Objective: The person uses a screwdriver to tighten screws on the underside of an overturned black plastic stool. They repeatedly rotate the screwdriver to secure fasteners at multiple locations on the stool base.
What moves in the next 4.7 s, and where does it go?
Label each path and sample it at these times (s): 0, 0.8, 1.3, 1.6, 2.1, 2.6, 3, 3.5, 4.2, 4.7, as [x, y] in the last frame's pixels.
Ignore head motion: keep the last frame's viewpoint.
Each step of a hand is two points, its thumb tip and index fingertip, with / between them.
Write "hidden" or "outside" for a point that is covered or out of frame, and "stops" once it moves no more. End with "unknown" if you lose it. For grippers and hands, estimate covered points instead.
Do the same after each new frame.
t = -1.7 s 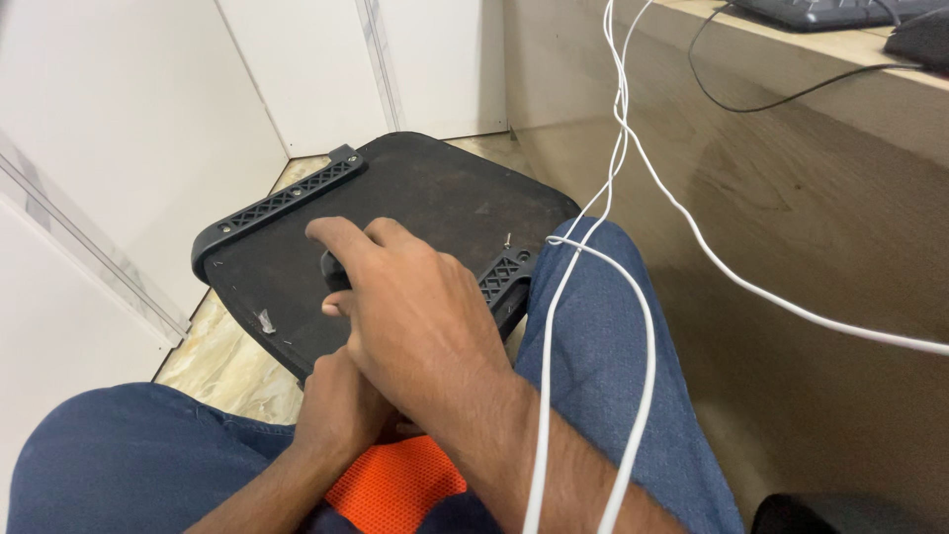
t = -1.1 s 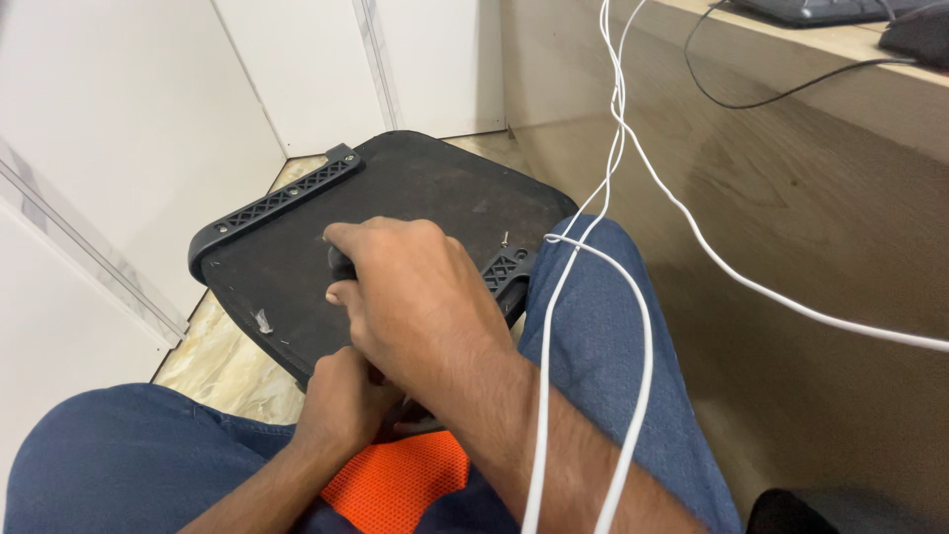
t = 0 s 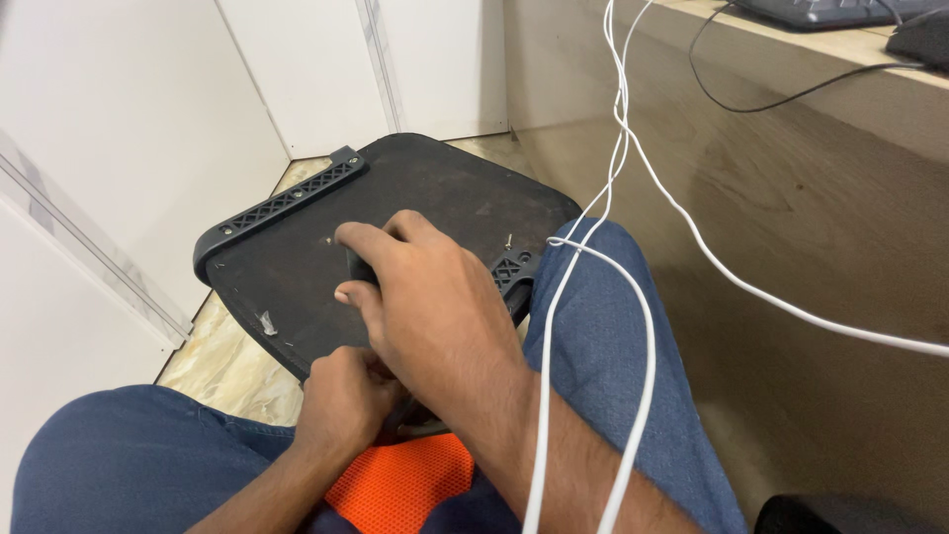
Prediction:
black-handled screwdriver: [362, 273] [365, 272] [362, 270] [366, 273] [343, 286] [364, 276] [359, 270] [352, 273] [382, 280] [363, 276]
right hand: [345, 292]/[348, 236] [344, 287]/[357, 227] [335, 291]/[355, 240] [347, 289]/[351, 234] [359, 322]/[320, 256] [348, 284]/[331, 220] [334, 294]/[350, 241] [344, 291]/[329, 234] [386, 296]/[342, 230] [340, 309]/[358, 241]

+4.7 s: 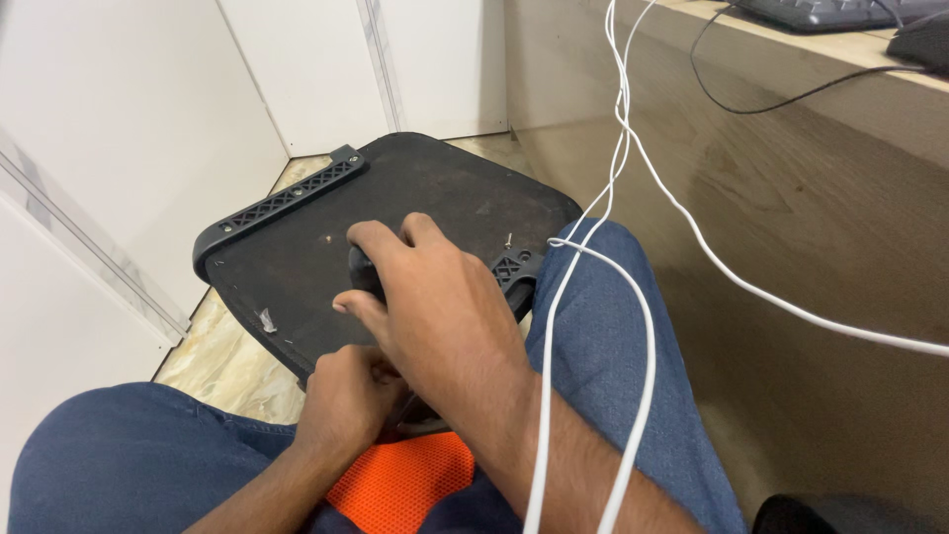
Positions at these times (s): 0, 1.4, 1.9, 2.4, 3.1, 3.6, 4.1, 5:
black-handled screwdriver: [365, 276] [348, 276] [367, 275] [370, 266] [345, 271] [358, 276] [370, 268] [376, 276]
right hand: [342, 308]/[360, 240] [353, 298]/[326, 247] [340, 297]/[363, 235] [347, 292]/[371, 239] [330, 297]/[326, 233] [356, 293]/[334, 224] [351, 285]/[365, 231] [360, 285]/[356, 238]

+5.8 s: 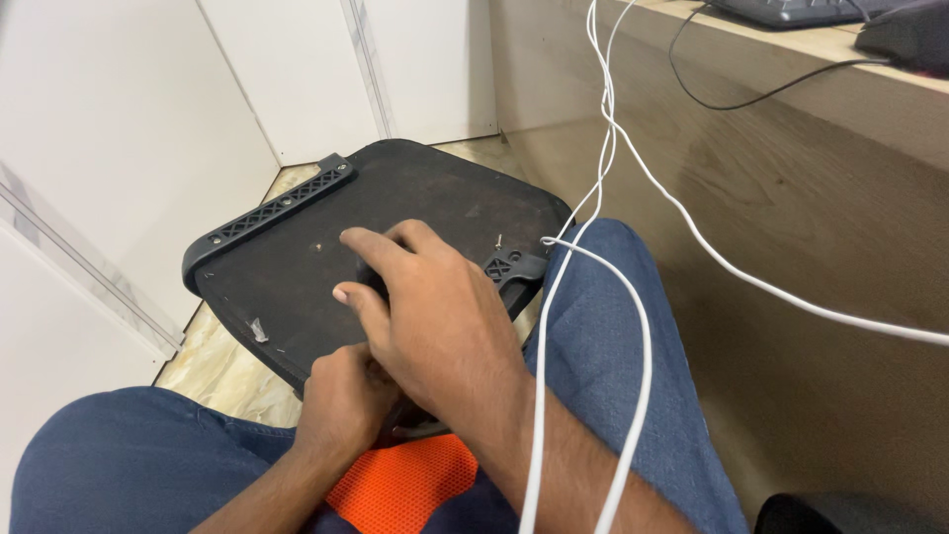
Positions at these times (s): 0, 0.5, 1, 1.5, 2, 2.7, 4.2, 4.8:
black-handled screwdriver: [371, 280] [349, 279] [341, 285] [363, 273] [338, 283] [353, 277] [346, 274] [349, 286]
left hand: [397, 365]/[390, 373] [400, 368]/[386, 383] [395, 373]/[389, 389] [393, 369]/[389, 376] [391, 369]/[379, 379] [401, 371]/[380, 382] [396, 373]/[388, 396] [398, 373]/[385, 378]
right hand: [345, 292]/[356, 243] [321, 306]/[348, 251] [336, 307]/[329, 242] [333, 287]/[357, 242] [339, 309]/[323, 252] [357, 299]/[332, 243] [329, 302]/[340, 250] [342, 300]/[325, 230]

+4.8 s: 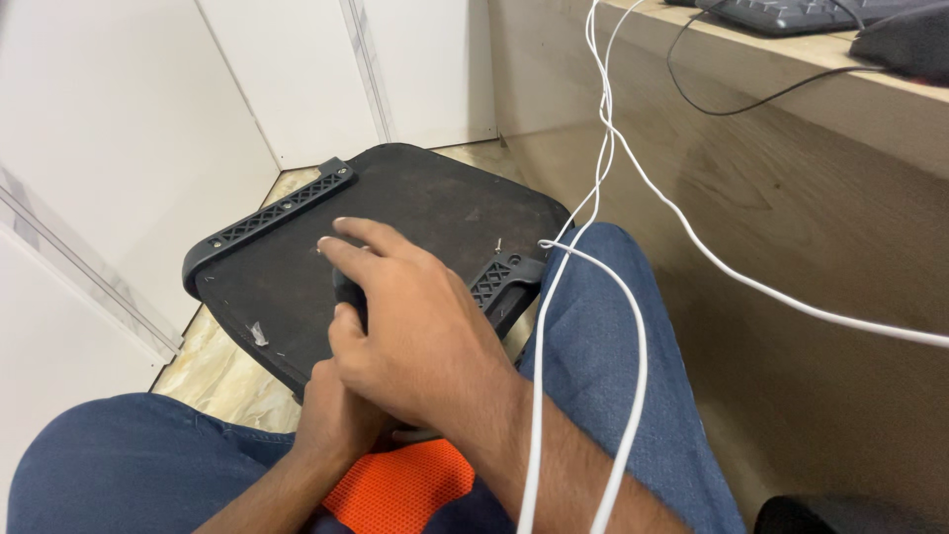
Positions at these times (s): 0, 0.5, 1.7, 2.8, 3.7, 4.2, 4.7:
black-handled screwdriver: [348, 292] [368, 287] [339, 295] [347, 279] [348, 283] [353, 287] [364, 285]
right hand: [341, 307]/[324, 237] [335, 304]/[355, 248] [341, 307]/[314, 232] [328, 305]/[345, 255] [332, 313]/[345, 264] [330, 292]/[321, 230] [325, 303]/[370, 260]

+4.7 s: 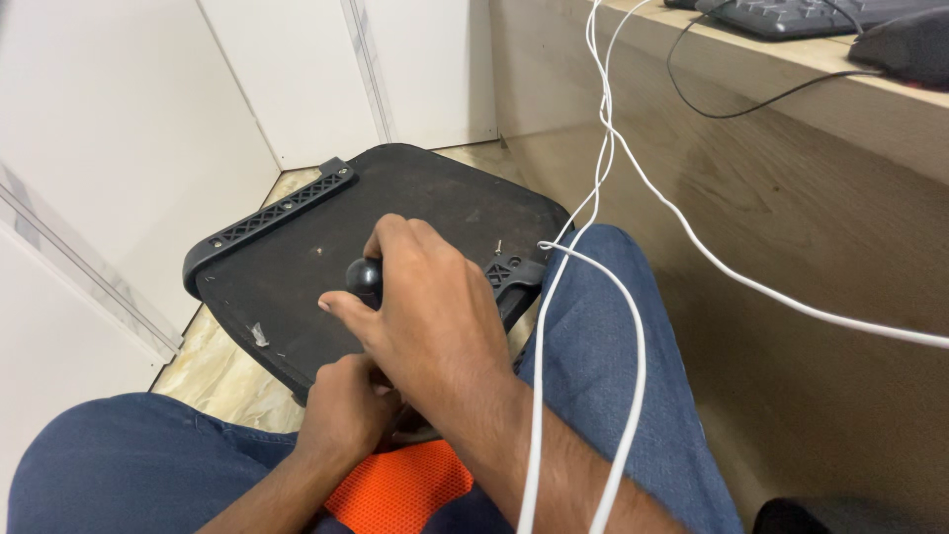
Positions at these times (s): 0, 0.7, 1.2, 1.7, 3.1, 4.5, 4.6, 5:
black-handled screwdriver: [366, 283] [363, 278] [363, 288] [369, 277] [433, 278] [394, 294] [392, 290] [370, 296]
left hand: [404, 386]/[395, 384] [393, 384]/[387, 393] [386, 372]/[379, 385] [393, 383]/[394, 378] [370, 383]/[372, 353] [396, 387]/[393, 373] [393, 390]/[391, 379] [394, 385]/[383, 378]
right hand: [327, 301]/[373, 259] [353, 298]/[363, 253] [350, 300]/[352, 244] [342, 298]/[361, 247] [442, 259]/[442, 204] [393, 289]/[367, 242] [389, 290]/[362, 243] [373, 306]/[336, 259]

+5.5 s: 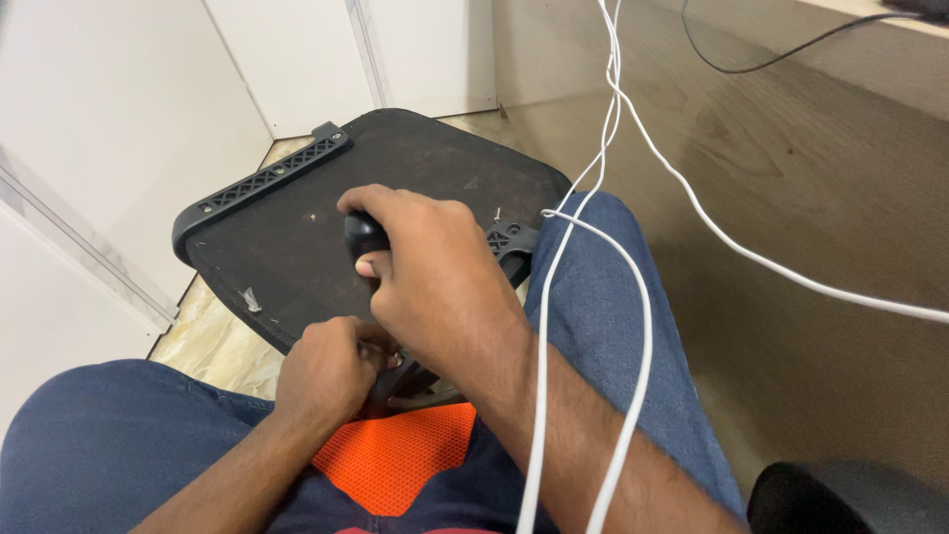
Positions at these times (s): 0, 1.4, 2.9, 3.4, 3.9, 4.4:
black-handled screwdriver: [366, 248] [334, 259] [350, 258] [355, 252] [361, 252] [369, 251]
left hand: [375, 350]/[391, 352] [394, 352]/[376, 359] [386, 346]/[378, 343] [386, 352]/[383, 362] [392, 345]/[384, 361] [387, 357]/[394, 356]
right hand: [363, 262]/[345, 206] [329, 282]/[315, 218] [345, 273]/[331, 202] [338, 274]/[342, 212] [342, 264]/[327, 205] [322, 270]/[361, 222]

